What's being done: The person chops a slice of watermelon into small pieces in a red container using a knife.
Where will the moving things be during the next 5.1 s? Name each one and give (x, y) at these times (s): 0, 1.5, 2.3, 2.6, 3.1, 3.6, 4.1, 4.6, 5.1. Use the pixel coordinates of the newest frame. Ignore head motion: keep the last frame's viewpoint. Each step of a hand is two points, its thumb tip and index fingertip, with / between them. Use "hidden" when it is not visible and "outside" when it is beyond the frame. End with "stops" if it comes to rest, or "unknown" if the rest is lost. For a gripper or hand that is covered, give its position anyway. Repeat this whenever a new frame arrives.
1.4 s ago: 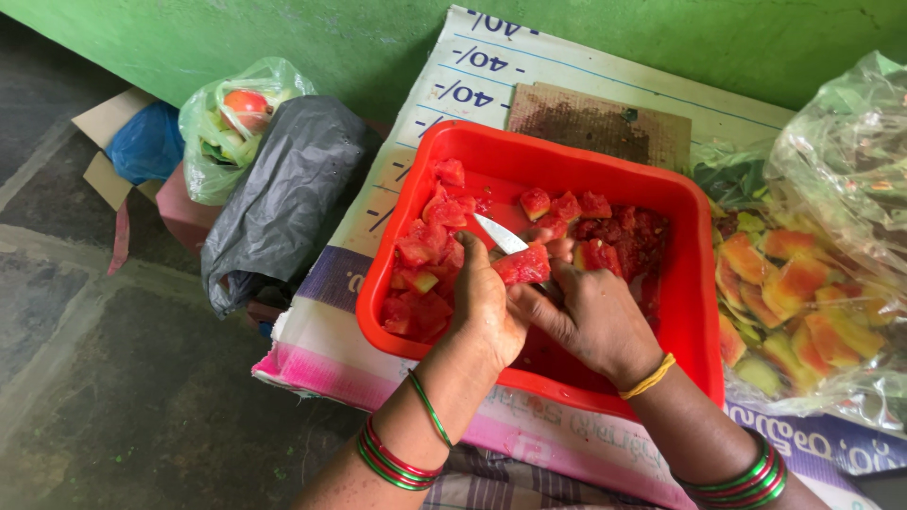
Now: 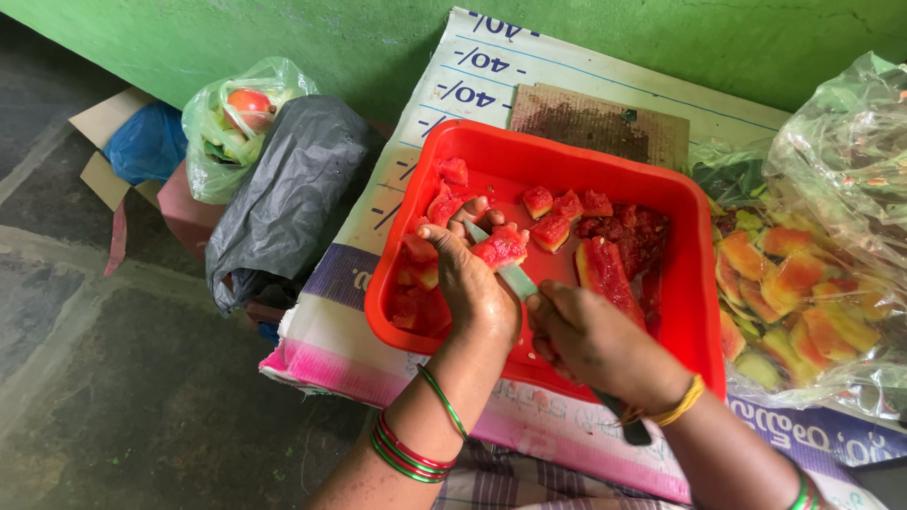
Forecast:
green-handled knife: (527, 290) (544, 280) (557, 239) (497, 231) (495, 239) (504, 253) (517, 268) (704, 269) (690, 295)
oblong watermelon chunk: (500, 249) (516, 267) (536, 258) (517, 240) (532, 241) (541, 246) (561, 279) (579, 308) hidden
yellowish rind strip: hidden hidden hidden hidden hidden hidden (520, 255) (590, 287) (652, 314)
left hand: (415, 227)/(481, 206) (442, 215)/(523, 226) (508, 215)/(549, 217) (457, 217)/(510, 213) (506, 219)/(520, 217) (473, 224)/(525, 222) (465, 226)/(521, 239) (544, 265)/(536, 239) (632, 258)/(624, 227)
right hand: (531, 306)/(539, 335) (553, 291)/(557, 309) (568, 259)/(572, 262) (540, 270)/(561, 287) (516, 258)/(543, 300) (508, 268)/(557, 306) (508, 282)/(553, 306) (670, 283)/(686, 294) (674, 310)/(671, 312)

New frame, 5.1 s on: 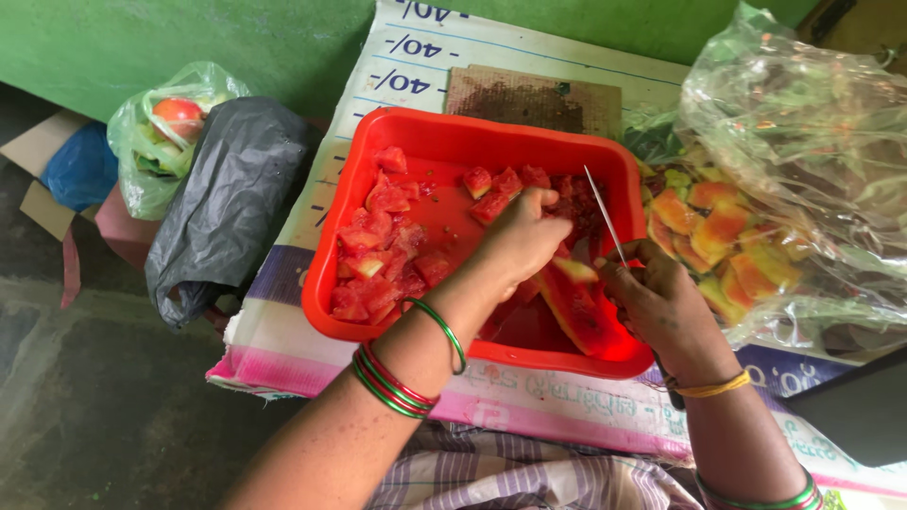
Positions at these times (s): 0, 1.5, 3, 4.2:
green-handled knife: (618, 249) (626, 252) (655, 240) (646, 249)
yellowish rind strip: (574, 269) (574, 269) (556, 167) hidden
left hand: (564, 222)/(556, 193) (373, 165)/(375, 165) (560, 186)/(545, 178) (509, 129)/(508, 132)
right hand: (604, 266)/(605, 269) (611, 263)/(615, 276) (640, 249)/(644, 252) (627, 261)/(634, 271)

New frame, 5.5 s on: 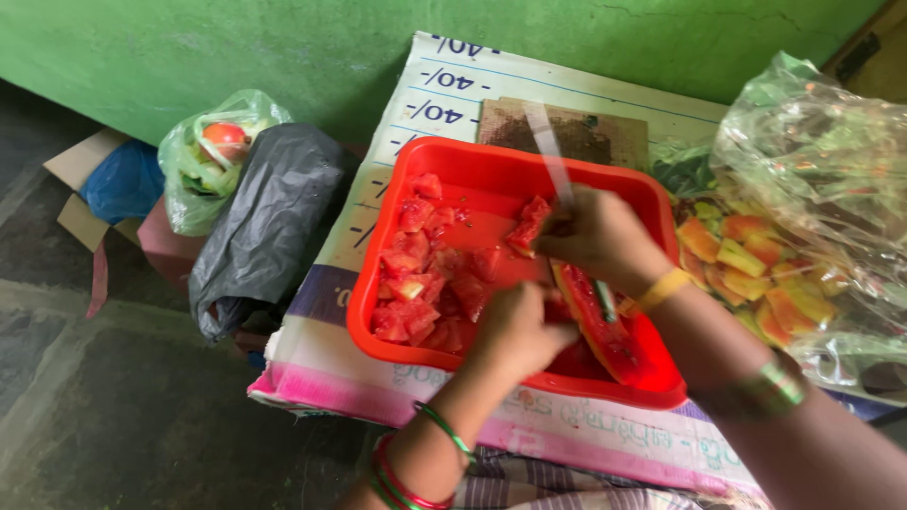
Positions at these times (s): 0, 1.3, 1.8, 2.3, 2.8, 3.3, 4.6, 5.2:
green-handled knife: (563, 190) (440, 191) (473, 249) (465, 219) (445, 222) (589, 229) (546, 258) (548, 255)
small watermelon cube: hidden hidden (563, 342) (565, 345) (562, 325) (511, 253) (515, 255) (529, 258)
left hand: (579, 327)/(571, 301) (556, 330)/(549, 332) (568, 364)/(557, 337) (567, 360)/(561, 334) (563, 335)/(559, 325) (501, 227)/(516, 231) (477, 236)/(510, 229) (496, 234)/(537, 227)
right hand: (535, 246)/(546, 234) (419, 233)/(433, 227) (470, 304)/(483, 268) (479, 262)/(487, 243) (461, 269)/(464, 236) (585, 233)/(574, 230) (506, 293)/(556, 296) (510, 285)/(557, 300)

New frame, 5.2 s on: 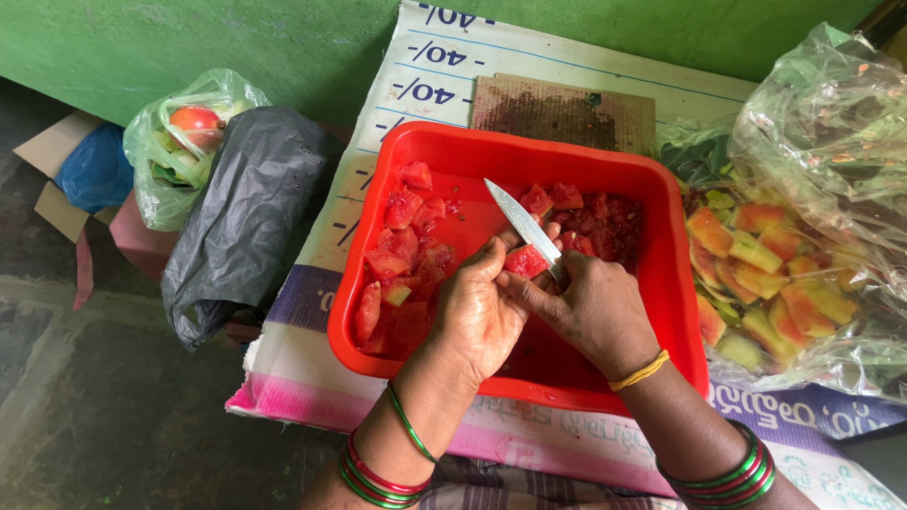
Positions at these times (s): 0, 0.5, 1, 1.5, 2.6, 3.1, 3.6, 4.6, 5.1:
green-handled knife: (548, 252) (557, 242) (563, 240) (559, 241) (531, 234) (539, 239) (553, 232) (566, 238) (570, 238)
small watermelon cube: (526, 262) (534, 254) (542, 252) (542, 251) (548, 255) (557, 257) (553, 253) (551, 263) (554, 266)
left hand: (490, 231)/(536, 221) (503, 236)/(532, 226) (515, 245)/(531, 230) (517, 246)/(533, 232) (522, 251)/(534, 240) (534, 271)/(541, 241) (539, 263)/(550, 239) (529, 249)/(551, 246) (526, 252)/(550, 243)
right hand: (506, 288)/(559, 300) (516, 278)/(572, 283) (529, 277)/(578, 280) (530, 277)/(577, 280) (530, 283)/(568, 291) (542, 266)/(551, 288) (557, 255)/(534, 277) (533, 288)/(564, 271) (532, 292)/(575, 277)

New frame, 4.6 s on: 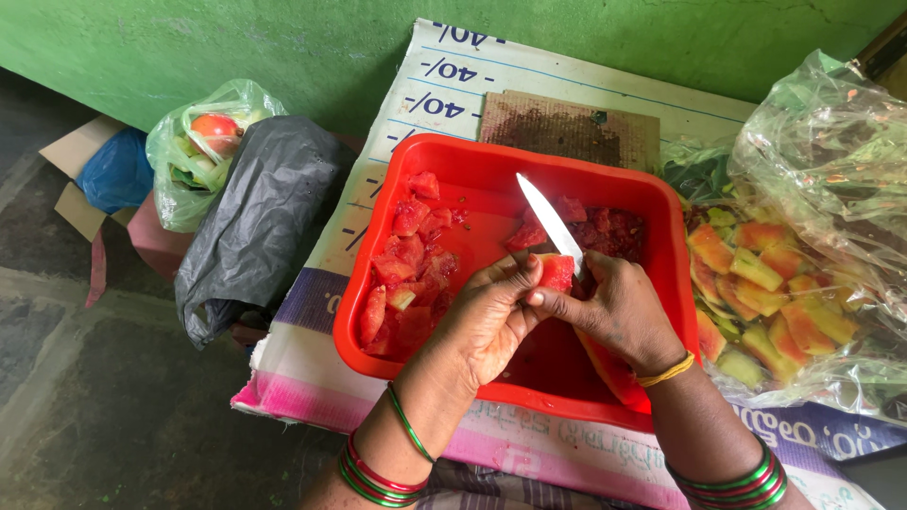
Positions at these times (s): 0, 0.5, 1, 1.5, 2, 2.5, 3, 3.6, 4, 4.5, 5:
green-handled knife: (570, 249) (574, 250) (570, 251) (565, 256) (556, 257) (545, 241) (543, 259) (533, 260) (534, 246) (528, 249) (474, 217)
small watermelon cube: (554, 273) (557, 276) (555, 277) (552, 280) (553, 281) (565, 259) (567, 273) (560, 270) (559, 260) (555, 257) (505, 214)
left hand: (534, 259)/(555, 256) (530, 261)/(554, 254) (536, 261)/(560, 255) (530, 264)/(541, 257) (525, 262)/(548, 261) (525, 253)/(550, 245) (530, 262)/(554, 265) (521, 259)/(537, 266) (531, 263)/(547, 253) (523, 261)/(537, 260) (520, 260)/(544, 276)
right hand: (536, 297)/(567, 282) (535, 301)/(578, 287) (536, 305)/(583, 290) (533, 307)/(585, 295) (530, 308)/(568, 294) (547, 289)/(568, 289) (541, 291)/(575, 309) (538, 294)/(585, 311) (541, 280)/(566, 299) (537, 277)/(568, 304) (495, 233)/(543, 238)

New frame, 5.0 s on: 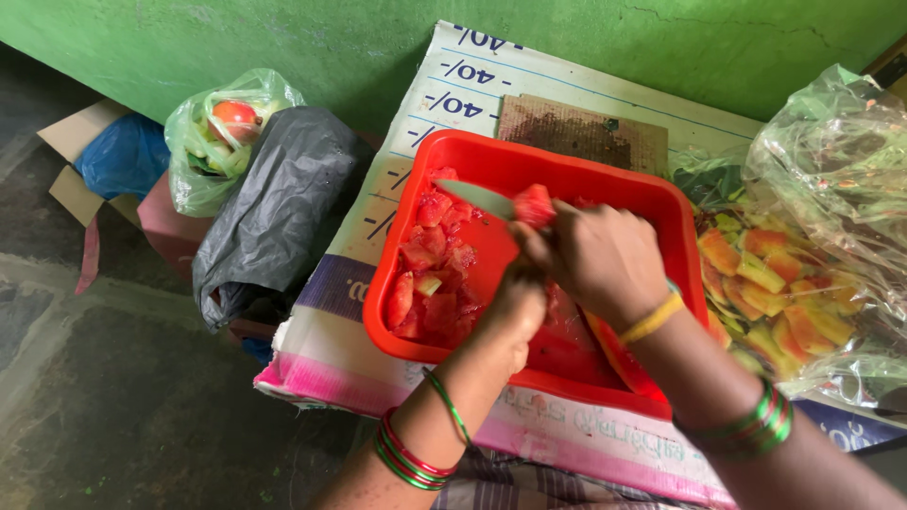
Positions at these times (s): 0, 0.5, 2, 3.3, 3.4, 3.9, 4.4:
green-handled knife: (503, 208) (441, 266) (629, 274) (656, 269) (658, 269) (645, 275) (629, 258)
small watermelon cube: (533, 207) (428, 289) hidden hidden hidden hidden hidden
square watermelon chunk with rind: hidden hidden hidden hidden hidden (571, 200) (537, 234)
left hand: (538, 255)/(560, 273) (588, 288)/(579, 298) (844, 8)/outside (540, 224)/(525, 192) (544, 236)/(526, 202) (596, 197)/(577, 202) (517, 216)/(542, 219)
right hand: (524, 224)/(567, 233) (453, 287)/(433, 254) (634, 301)/(620, 241) (666, 291)/(648, 236) (666, 291)/(648, 236) (652, 299)/(636, 245) (629, 277)/(611, 243)

